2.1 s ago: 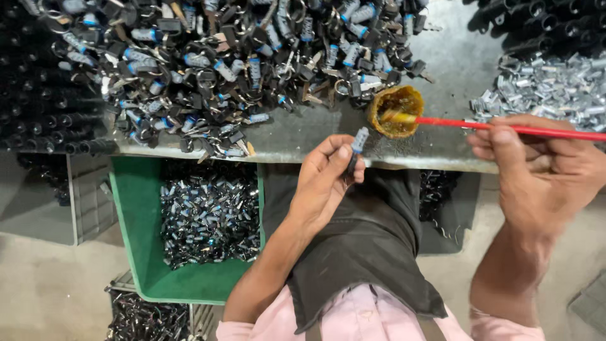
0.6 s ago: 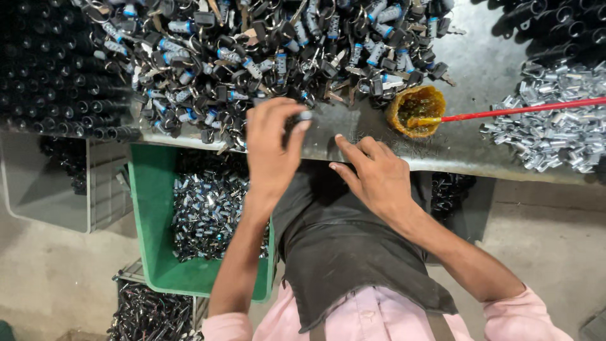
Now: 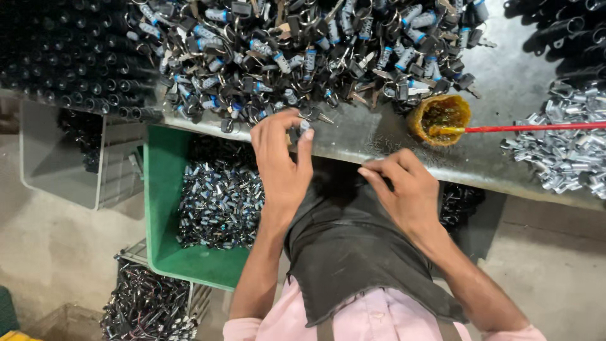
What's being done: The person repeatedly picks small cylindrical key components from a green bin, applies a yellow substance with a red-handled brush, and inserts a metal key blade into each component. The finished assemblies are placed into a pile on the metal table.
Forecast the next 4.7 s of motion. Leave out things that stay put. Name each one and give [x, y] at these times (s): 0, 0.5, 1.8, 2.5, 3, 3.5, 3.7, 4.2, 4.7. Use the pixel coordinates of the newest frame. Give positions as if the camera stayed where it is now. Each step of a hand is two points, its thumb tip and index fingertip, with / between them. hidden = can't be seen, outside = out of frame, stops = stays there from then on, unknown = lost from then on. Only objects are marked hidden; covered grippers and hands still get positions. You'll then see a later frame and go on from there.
red-handled brush: [530, 128] [530, 128] [557, 154] [526, 142] [526, 142] [526, 142] [526, 142] [526, 142] [549, 153]
grey-blue lock cylinder with keys: [301, 130] [365, 184] [405, 140] hidden hidden hidden hidden hidden hidden
grey-blue lock cylinder with keys: hidden [290, 126] [290, 126] [290, 126] [300, 136] [352, 176] [359, 175] [364, 193] [395, 144]
left hand: [304, 138]/[295, 128] [363, 191]/[369, 177] [393, 142]/[401, 139] [264, 202]/[256, 198] [302, 139]/[295, 128] [348, 175]/[359, 165] [354, 176]/[365, 166] [361, 184]/[377, 179] [385, 145]/[392, 142]
right hand: [366, 173]/[370, 167] [379, 190]/[386, 184] [546, 149]/[536, 149] [379, 176]/[379, 156] [350, 168]/[358, 141] [369, 181]/[377, 175] [367, 183]/[373, 176] [382, 198]/[407, 172] [532, 150]/[533, 145]

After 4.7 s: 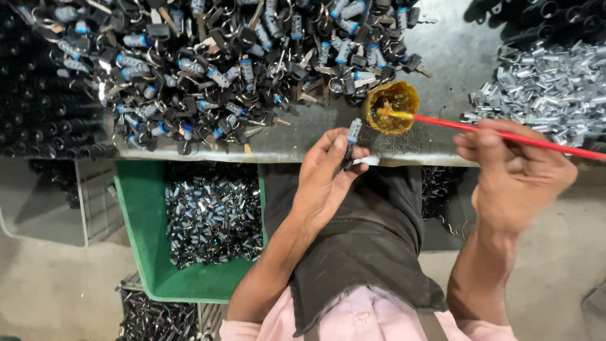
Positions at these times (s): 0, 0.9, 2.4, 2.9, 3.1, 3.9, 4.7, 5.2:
red-handled brush: [494, 133] [461, 139] [461, 139] [461, 139] [461, 139] [492, 138] [439, 143] [439, 143]
grey-blue lock cylinder with keys: hidden hidden [317, 179] [327, 187] [331, 190] [358, 129] hidden hidden
left hand: [339, 140]/[348, 135] [226, 190]/[224, 186] [312, 187]/[319, 175] [319, 192]/[329, 179] [325, 194]/[336, 181] [346, 134]/[356, 129] [218, 185]/[215, 179] [255, 120]/[244, 114]
right hand: [484, 128]/[485, 121] [324, 167]/[322, 143] [326, 187]/[330, 179] [339, 194]/[342, 186] [343, 196]/[353, 186] [496, 135]/[490, 133] [294, 148]/[290, 120] [290, 166]/[288, 146]

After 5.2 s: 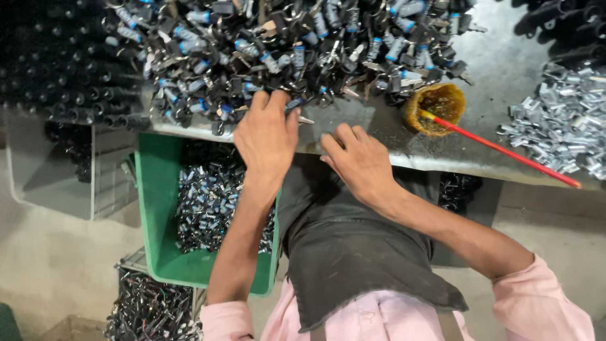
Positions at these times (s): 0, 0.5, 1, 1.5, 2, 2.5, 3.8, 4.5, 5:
grey-blue lock cylinder with keys: [292, 105] [276, 110] [342, 185] [349, 179] [356, 181] [365, 195] hidden hidden hidden
left hand: [294, 113]/[284, 106] [272, 101]/[262, 96] [348, 180]/[361, 184] [345, 185]/[354, 171] [349, 186]/[361, 173] [362, 193]/[376, 181] [261, 193]/[255, 186] [295, 119]/[284, 112] [302, 122]/[293, 111]
right hand: [323, 162]/[324, 141] [359, 178]/[359, 171] [375, 184]/[379, 178] [361, 189]/[368, 183] [368, 190]/[373, 182] [383, 199]/[399, 171] [356, 174]/[353, 149] [312, 134]/[306, 111] [335, 162]/[341, 151]

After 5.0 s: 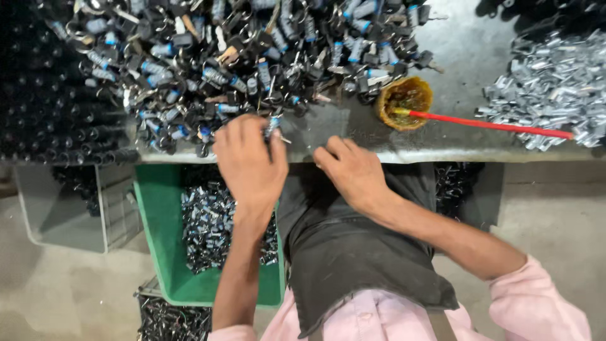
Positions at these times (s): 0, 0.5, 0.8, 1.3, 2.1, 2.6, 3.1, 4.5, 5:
red-handled brush: [483, 124] [483, 124] [483, 124] [483, 124] [483, 124] [482, 117] [521, 135] [479, 138] [479, 138]
grey-blue lock cylinder with keys: [273, 126] [311, 161] [299, 189] [323, 194] [346, 181] [359, 151] [368, 140] hidden hidden
grey-blue lock cylinder with keys: hidden hidden hidden hidden hidden hidden hidden [308, 180] [330, 171]
left hand: [278, 131]/[267, 122] [300, 151]/[321, 156] [304, 183]/[309, 176] [332, 190]/[338, 177] [338, 185]/[349, 175] [349, 158]/[352, 150] [353, 143]/[362, 137] [331, 182]/[331, 177] [343, 173]/[344, 175]
right hand: [320, 166]/[323, 155] [358, 171]/[361, 166] [357, 181]/[361, 174] [354, 188]/[363, 182] [357, 189]/[366, 178] [469, 129]/[475, 123] [506, 133]/[508, 128] [345, 185]/[349, 176] [351, 181]/[355, 174]

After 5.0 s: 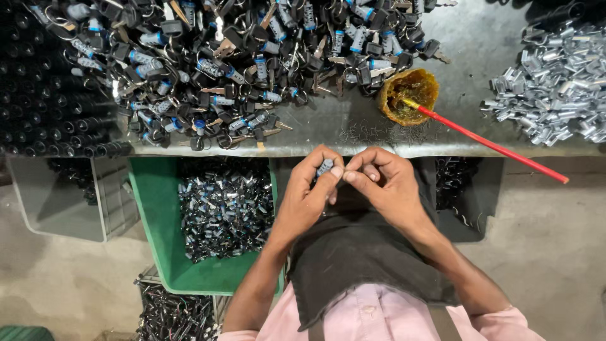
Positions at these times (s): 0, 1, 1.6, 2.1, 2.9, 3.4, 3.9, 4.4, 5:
red-handled brush: [483, 140] [483, 140] [483, 140] [507, 127] [483, 119] stops
grey-blue lock cylinder with keys: [324, 170] [327, 173] [349, 173] [370, 123] hidden hidden hidden hidden hidden
grey-blue lock cylinder with keys: hidden hidden hidden hidden hidden [213, 126] [307, 171] [322, 173] [337, 180]
left hand: [337, 171]/[339, 173] [326, 180]/[329, 168] [338, 182]/[343, 166] [355, 130]/[365, 125] [261, 118]/[265, 100] [221, 131]/[237, 125] [297, 172]/[309, 165] [319, 181]/[326, 162] [332, 189]/[338, 171]
right hand: [346, 178]/[350, 171] [338, 180]/[345, 172] [432, 160]/[443, 134] [501, 125]/[497, 125] [311, 164]/[306, 141] [303, 164]/[302, 149] [331, 170]/[337, 164] [336, 180]/[344, 174] [346, 188]/[359, 170]

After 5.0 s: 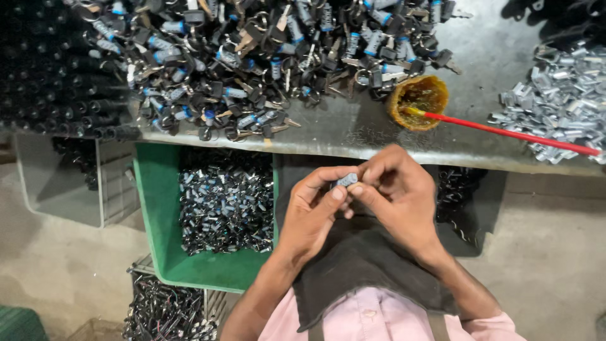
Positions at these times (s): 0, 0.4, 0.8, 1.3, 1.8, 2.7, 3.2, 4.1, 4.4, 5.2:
red-handled brush: [502, 132] [502, 137] [521, 144] [498, 139] [498, 139] [498, 139] [498, 139] [495, 137] [509, 148] [498, 147]
grey-blue lock cylinder with keys: [346, 182] [365, 152] [386, 133] hidden hidden hidden hidden hidden hidden hidden
grey-blue lock cylinder with keys: hidden hidden hidden hidden hidden [332, 178] [343, 179] [373, 140] [384, 132] hidden
left hand: [340, 189]/[347, 173] [353, 162]/[357, 152] [373, 135]/[383, 132] [268, 212]/[268, 214] [248, 131]/[242, 119] [323, 170]/[342, 176] [340, 189]/[344, 171] [360, 140]/[368, 135] [370, 134]/[381, 131] [261, 142]/[245, 131]
right hand: [354, 190]/[369, 174] [480, 133]/[488, 127] [531, 142]/[520, 141] [377, 179]/[379, 154] [354, 137]/[375, 106] [357, 183]/[364, 176] [354, 187]/[360, 180] [498, 136]/[500, 132] [527, 148]/[519, 144] [340, 146]/[358, 109]

